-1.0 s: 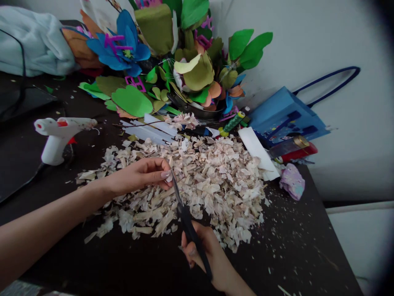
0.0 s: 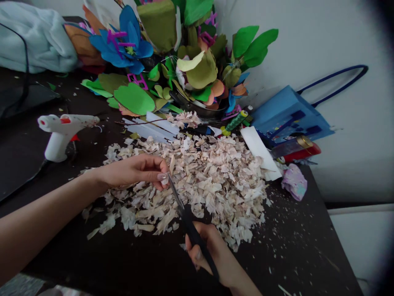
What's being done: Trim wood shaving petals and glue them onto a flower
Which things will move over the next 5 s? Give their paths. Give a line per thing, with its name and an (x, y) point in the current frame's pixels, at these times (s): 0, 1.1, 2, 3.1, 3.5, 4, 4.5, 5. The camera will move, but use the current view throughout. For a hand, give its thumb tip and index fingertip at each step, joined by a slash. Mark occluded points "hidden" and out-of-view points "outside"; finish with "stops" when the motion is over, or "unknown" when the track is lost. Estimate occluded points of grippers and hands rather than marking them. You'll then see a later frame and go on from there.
black-handled scissors: (185, 215) (208, 196) (207, 191) (209, 191) (212, 190) (215, 190) (189, 211) (186, 210)
small wood shaving petal: (164, 178) (177, 215) (181, 227) (185, 220) (184, 221) (186, 212) (176, 173) (174, 170)
left hand: (169, 178)/(165, 182) (180, 217)/(174, 219) (186, 226)/(179, 227) (191, 213)/(185, 217) (190, 222)/(180, 222) (190, 215)/(183, 216) (177, 175)/(172, 176) (176, 175)/(171, 174)
right hand: (191, 252)/(191, 253) (186, 228)/(195, 222) (184, 226)/(191, 217) (185, 224)/(192, 216) (187, 221)/(193, 214) (191, 216)/(195, 211) (190, 252)/(184, 244) (187, 248)/(183, 246)

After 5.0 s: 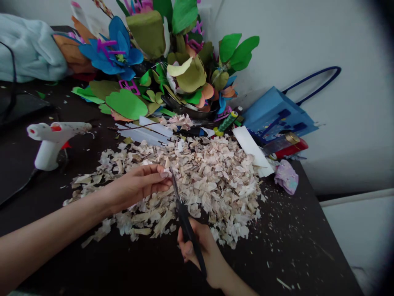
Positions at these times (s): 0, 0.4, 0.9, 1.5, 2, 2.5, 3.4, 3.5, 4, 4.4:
right hand: (183, 247)/(181, 246) (181, 244)/(181, 246) (179, 244)/(181, 246) (181, 247)/(181, 246) (183, 245)/(182, 246) (183, 242)/(182, 246) (181, 241)/(182, 246) (180, 242)/(183, 246) (178, 240)/(183, 245) (177, 242)/(182, 244)

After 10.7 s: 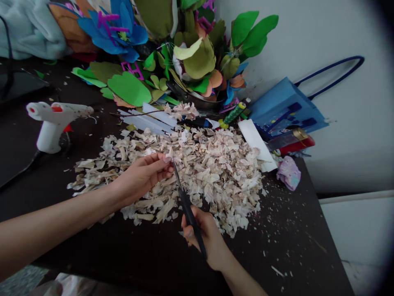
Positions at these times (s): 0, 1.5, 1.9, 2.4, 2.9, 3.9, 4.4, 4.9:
small wood shaving petal: (171, 157) (171, 157) (171, 157) (172, 160) (171, 162) (170, 163) (165, 167) (164, 172)
left hand: (170, 159)/(167, 163) (172, 159)/(167, 163) (173, 161)/(167, 164) (177, 163)/(170, 165) (175, 164)/(169, 165) (175, 166)/(169, 166) (169, 172)/(166, 172) (166, 180)/(164, 178)
right hand: (183, 228)/(185, 230) (181, 229)/(184, 231) (185, 229)/(187, 232) (191, 228)/(190, 233) (190, 228)/(190, 233) (183, 230)/(189, 233) (184, 235)/(195, 235) (185, 239)/(195, 236)

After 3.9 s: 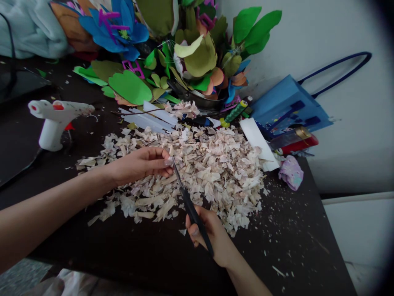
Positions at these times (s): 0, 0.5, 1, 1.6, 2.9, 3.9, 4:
black-handled scissors: (187, 197) (186, 199) (187, 202) (187, 203) (197, 185) (184, 165) (184, 165)
small wood shaving petal: (170, 161) (165, 165) (164, 170) (163, 172) (173, 173) (182, 173) (183, 171)
left hand: (175, 164)/(170, 164) (169, 170)/(166, 170) (166, 178)/(164, 176) (163, 181)/(163, 179) (173, 171)/(172, 175) (181, 172)/(184, 175) (180, 169)/(183, 175)
right hand: (182, 228)/(189, 231) (183, 233)/(195, 233) (185, 237)/(195, 234) (187, 234)/(198, 233) (199, 202)/(207, 203) (182, 175)/(187, 179) (184, 172)/(188, 178)

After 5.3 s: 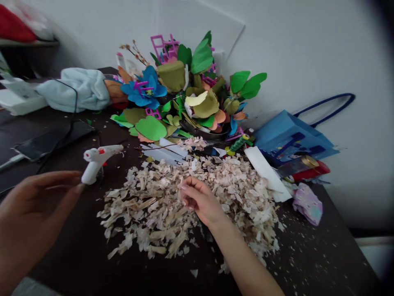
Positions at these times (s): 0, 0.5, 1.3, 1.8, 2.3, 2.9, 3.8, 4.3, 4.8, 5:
white hot glue gun: (98, 159) (95, 155) (130, 182) (130, 185) (133, 188) (135, 188) (132, 190) (98, 160) (92, 162) (92, 162)
small wood shaving petal: (181, 187) (173, 189) (181, 181) (181, 181) (182, 181) (181, 182) (182, 182) (192, 178) (197, 175) (198, 175)
right hand: (178, 186)/(183, 192) (172, 187)/(177, 192) (180, 182)/(181, 187) (180, 182)/(182, 187) (180, 182)/(182, 186) (180, 182)/(181, 187) (180, 182)/(182, 188) (191, 179)/(192, 185) (198, 175)/(199, 181) (199, 176)/(200, 182)

